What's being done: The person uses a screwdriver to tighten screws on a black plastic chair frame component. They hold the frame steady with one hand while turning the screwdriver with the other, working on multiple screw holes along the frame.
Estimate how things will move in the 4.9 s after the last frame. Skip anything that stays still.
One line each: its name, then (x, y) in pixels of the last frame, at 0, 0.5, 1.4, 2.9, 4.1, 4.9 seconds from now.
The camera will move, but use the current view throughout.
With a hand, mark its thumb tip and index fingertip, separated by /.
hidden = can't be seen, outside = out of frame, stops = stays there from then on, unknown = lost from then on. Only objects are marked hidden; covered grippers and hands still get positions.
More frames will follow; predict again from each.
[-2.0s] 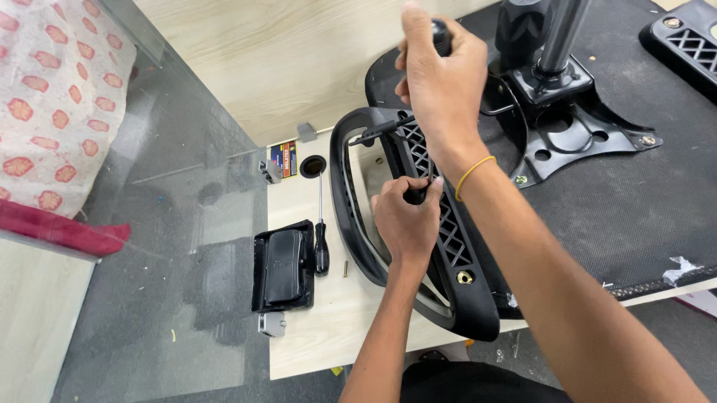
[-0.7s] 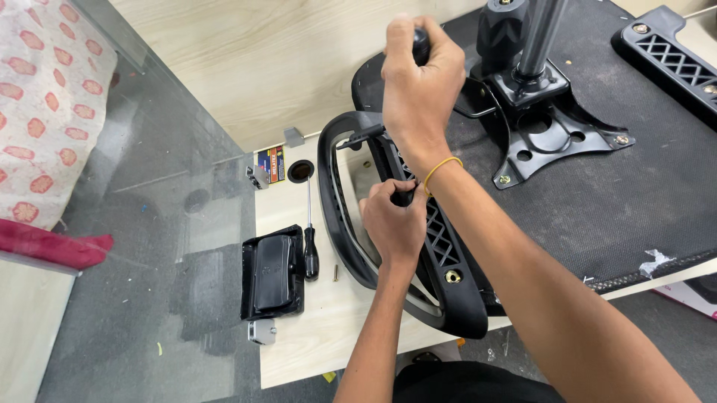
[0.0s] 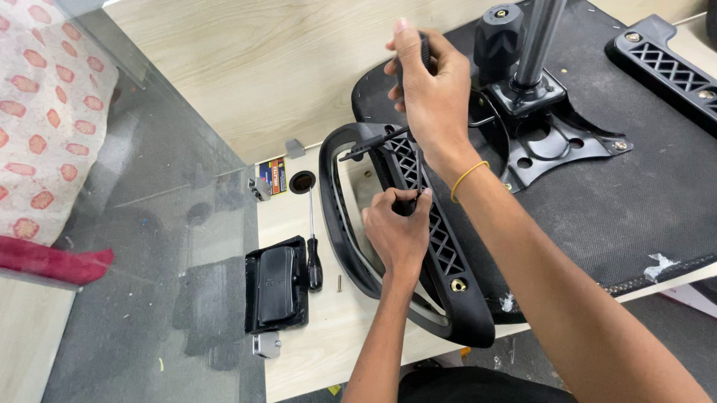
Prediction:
large black-handled screwdriver: (412, 90) (436, 103) (425, 67) (421, 100) (414, 73) (426, 65)
right hand: (403, 27)/(387, 52) (450, 10)/(434, 63) (395, 28)/(407, 83) (431, 16)/(418, 61) (393, 29)/(391, 64) (386, 43)/(392, 66)

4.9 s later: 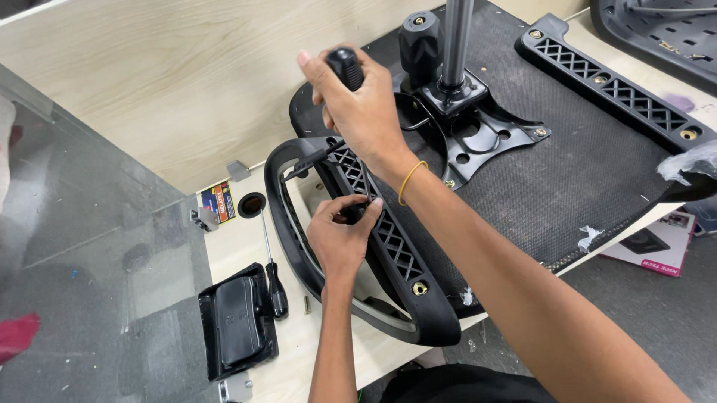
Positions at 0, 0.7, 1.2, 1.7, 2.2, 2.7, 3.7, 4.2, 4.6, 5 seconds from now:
large black-handled screwdriver: (348, 78) (365, 82) (382, 96) (370, 114) (358, 89) (371, 86) (360, 88) (371, 81) (347, 129) (328, 134)
left hand: (379, 204)/(363, 200) (379, 207)/(354, 201) (378, 206)/(354, 206) (373, 205)/(357, 210) (373, 208)/(359, 213) (370, 206)/(358, 217) (365, 210)/(359, 205) (359, 208)/(355, 200) (376, 206)/(358, 202) (374, 203)/(356, 202)
right hand: (304, 59)/(315, 81) (321, 63)/(340, 89) (346, 57)/(354, 86) (359, 41)/(349, 87) (331, 51)/(330, 97) (349, 45)/(345, 93) (331, 54)/(324, 92) (343, 40)/(341, 88) (317, 56)/(327, 94) (285, 81)/(291, 117)

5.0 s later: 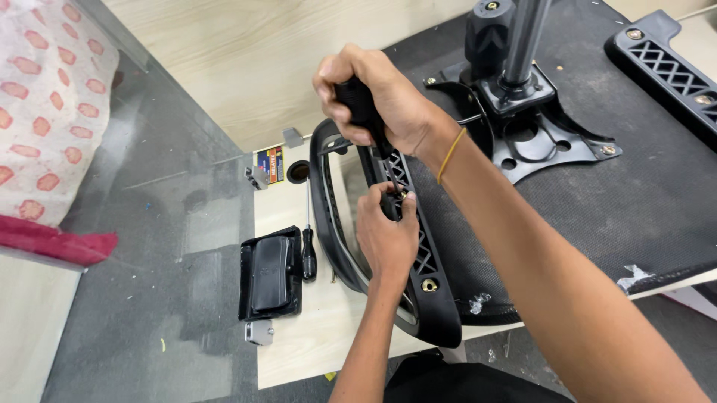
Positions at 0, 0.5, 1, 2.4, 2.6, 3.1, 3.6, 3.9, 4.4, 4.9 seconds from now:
large black-handled screwdriver: (370, 121) (385, 108) (401, 106) (389, 108) (402, 119) (413, 117) (416, 112) (410, 114) stops
left hand: (411, 195)/(393, 191) (408, 197)/(382, 182) (406, 196)/(384, 181) (417, 204)/(414, 205) (421, 202)/(414, 206) (426, 204)/(417, 211) (426, 203)/(375, 208) (420, 205)/(392, 195) (415, 200)/(398, 198) (411, 201)/(396, 191)
right hand: (336, 65)/(337, 100) (385, 19)/(372, 64) (414, 22)/(389, 47) (351, 83)/(353, 121) (380, 75)/(375, 119) (397, 71)/(385, 120) stops

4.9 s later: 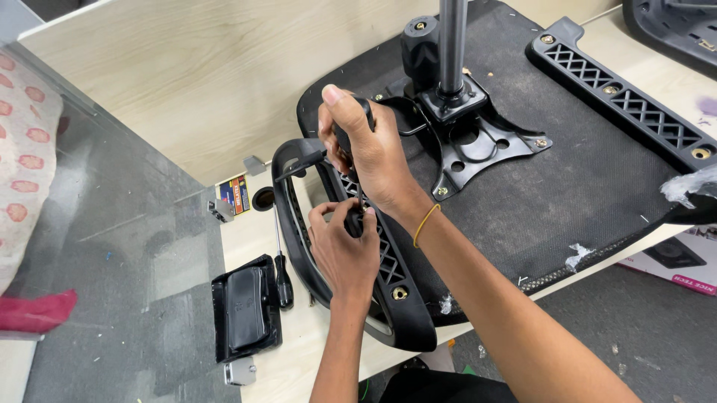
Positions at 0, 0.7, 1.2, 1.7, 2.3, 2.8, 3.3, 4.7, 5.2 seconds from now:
large black-handled screwdriver: (350, 137) (314, 100) (329, 120) (325, 117) (306, 105) (327, 101) (340, 88) (340, 139) (358, 82)
left hand: (370, 213)/(355, 206) (366, 214)/(347, 198) (368, 217)/(361, 204) (368, 212)/(354, 202) (370, 211)/(348, 206) (367, 212)/(352, 204) (366, 208)/(352, 202) (368, 210)/(335, 206) (370, 208)/(340, 204)
right hand: (332, 91)/(328, 135) (277, 65)/(281, 83) (328, 57)/(318, 101) (314, 47)/(306, 83) (271, 85)/(288, 126) (292, 80)/(307, 118) (309, 67)/(330, 107) (316, 58)/(321, 101) (326, 47)/(322, 60)

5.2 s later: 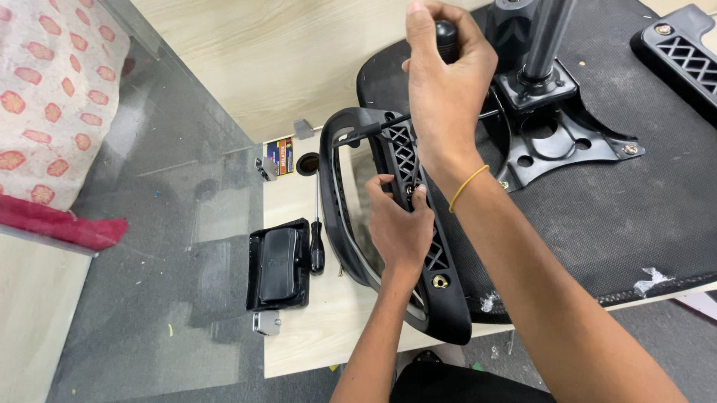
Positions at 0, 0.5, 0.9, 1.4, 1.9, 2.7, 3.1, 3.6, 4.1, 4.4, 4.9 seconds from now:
large black-handled screwdriver: (444, 50) (431, 49) (435, 47) (413, 97) (438, 45) (427, 113) (432, 120) (417, 75) (397, 81) (398, 77) (383, 64)
left hand: (424, 191)/(392, 182) (421, 189)/(391, 181) (424, 189)/(392, 183) (422, 188)/(378, 189) (429, 210)/(428, 213) (421, 212)/(422, 212) (424, 208)/(426, 214) (422, 206)/(423, 209) (428, 185)/(423, 195) (432, 184)/(422, 191) (436, 188)/(430, 191)
right hand: (416, 6)/(407, 20) (414, 7)/(408, 40) (413, 3)/(411, 53) outside/(390, 43) (418, 5)/(403, 22) (433, 16)/(424, 65) (447, 26)/(438, 83) (379, 44)/(382, 78) (368, 50)/(367, 75) (366, 35)/(366, 54) (360, 28)/(361, 80)

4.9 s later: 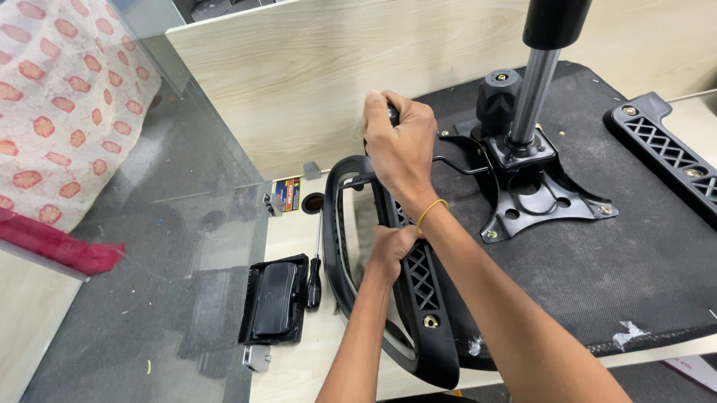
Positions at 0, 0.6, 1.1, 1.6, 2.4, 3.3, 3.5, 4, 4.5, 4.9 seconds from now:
large black-handled screwdriver: (390, 121) (402, 155) (372, 144) (378, 129) (390, 140) (384, 164) (385, 159) (384, 137) (377, 166) (407, 150)
black plastic loop armrest with lattice bar: (391, 266) (392, 268) (389, 268) (395, 268) (392, 266) (387, 269) (391, 274) (394, 271) (381, 270) (378, 273)
left hand: (428, 229)/(422, 232) (428, 242)/(421, 241) (428, 242)/(421, 242) (413, 235)/(417, 243) (418, 239)/(420, 240) (405, 249)/(418, 252) (410, 249)/(416, 250) (414, 244)/(417, 250) (403, 242)/(406, 252) (403, 245)/(405, 257)
right hand: (374, 93)/(371, 131) (390, 86)/(384, 114) (363, 98)/(361, 133) (352, 99)/(351, 112) (398, 99)/(377, 118) (394, 126)/(371, 146) (398, 113)/(372, 138) (359, 109)/(362, 147) (361, 105)/(368, 136) (409, 84)/(399, 102)

